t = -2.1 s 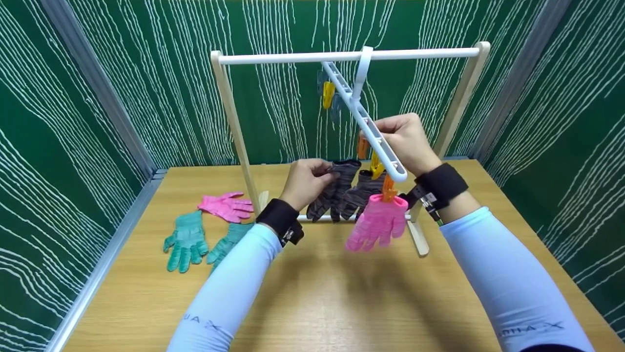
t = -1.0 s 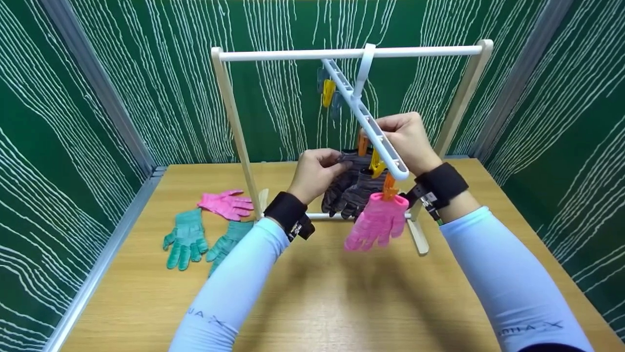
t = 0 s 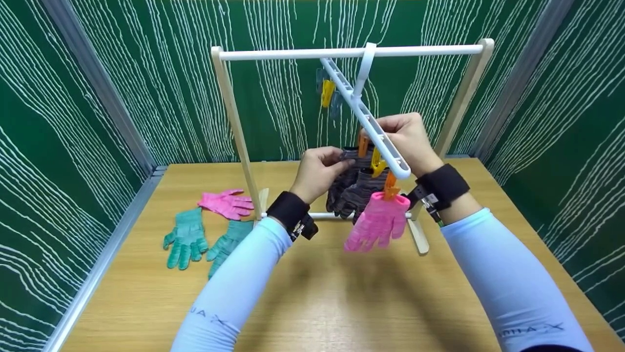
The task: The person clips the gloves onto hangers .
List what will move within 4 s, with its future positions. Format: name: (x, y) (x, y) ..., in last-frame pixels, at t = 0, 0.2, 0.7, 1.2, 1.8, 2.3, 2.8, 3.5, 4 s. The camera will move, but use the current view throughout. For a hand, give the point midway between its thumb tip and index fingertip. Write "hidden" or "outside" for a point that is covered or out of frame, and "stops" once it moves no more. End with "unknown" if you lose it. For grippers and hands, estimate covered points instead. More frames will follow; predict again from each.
right hand: (375, 130) (376, 131) (377, 132) (377, 134) (381, 134) (396, 133) (399, 137) (388, 152) (387, 156)

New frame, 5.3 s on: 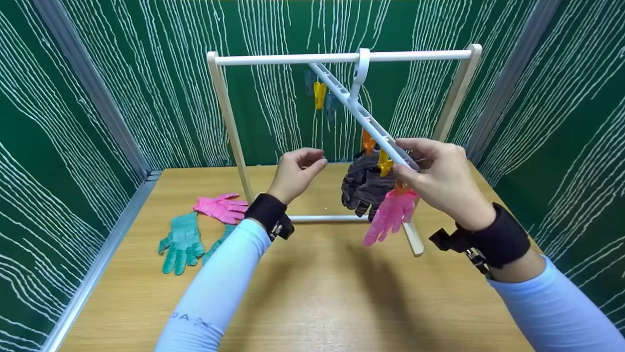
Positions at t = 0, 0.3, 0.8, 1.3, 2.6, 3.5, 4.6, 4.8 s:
left hand: (338, 156) (328, 154) (317, 148) (301, 125) (279, 75) (280, 78) (273, 76) (273, 78)
right hand: (406, 153) (411, 152) (420, 147) (430, 144) (441, 133) (437, 130) (428, 129) (428, 128)

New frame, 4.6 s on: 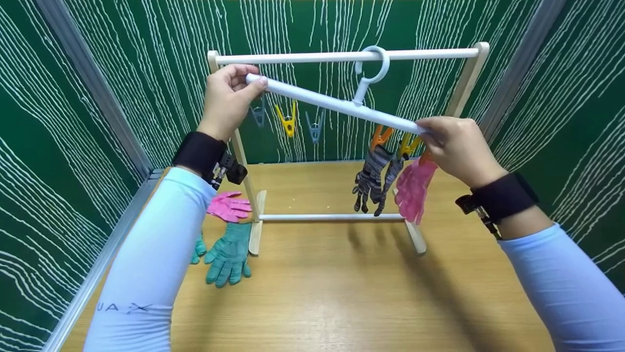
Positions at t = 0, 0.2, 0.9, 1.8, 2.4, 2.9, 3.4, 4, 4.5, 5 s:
left hand: (275, 75) (275, 77) (276, 85) (284, 104) (292, 115) (300, 124) (309, 133) (311, 137) (313, 138) (299, 132)
right hand: (431, 128) (431, 127) (417, 123) (384, 133) (366, 136) (356, 136) stops

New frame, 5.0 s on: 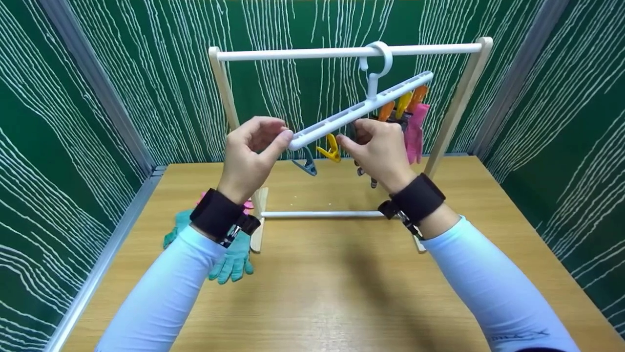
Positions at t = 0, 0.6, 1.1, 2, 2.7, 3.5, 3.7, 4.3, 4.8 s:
left hand: (301, 129) (278, 147) (270, 166) (257, 189) (247, 202) (250, 228) stops

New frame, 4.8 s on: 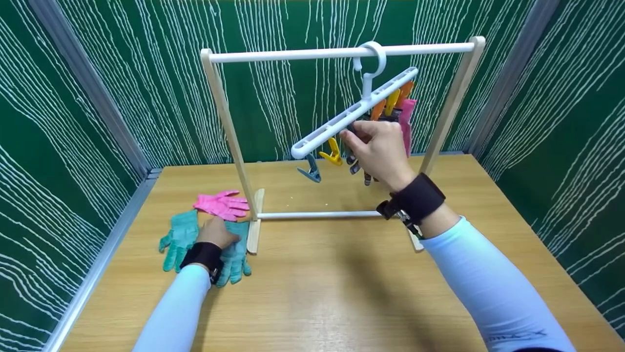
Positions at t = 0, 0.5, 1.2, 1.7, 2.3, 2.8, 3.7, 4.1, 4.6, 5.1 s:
green glove: (233, 252) (233, 252) (233, 251) (232, 249) (230, 245) (235, 234) (278, 216) (296, 206) (312, 201) (324, 197)
left hand: (247, 233) (247, 231) (246, 228) (243, 230) (243, 223) (254, 215) (293, 202) (310, 191) (324, 183) (337, 176)

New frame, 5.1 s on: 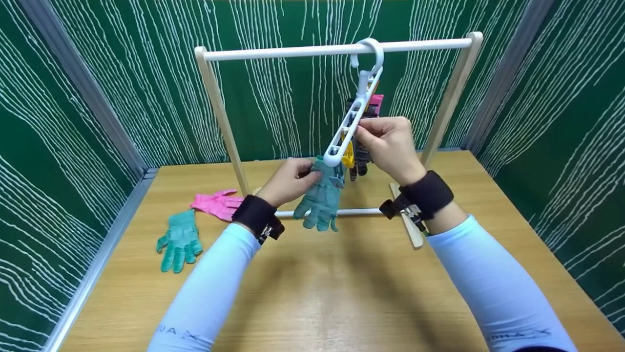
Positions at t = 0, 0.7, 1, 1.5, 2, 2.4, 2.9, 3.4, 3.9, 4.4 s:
green glove: (321, 196) (335, 196) (338, 193) (341, 190) (344, 191) (348, 189) stops
left hand: (335, 174) (347, 168) (349, 165) (354, 160) (352, 166) stops
right hand: (363, 127) (362, 127) (363, 126) (363, 126) (361, 131) (364, 132) (369, 131) (375, 136) (374, 147) (364, 154)

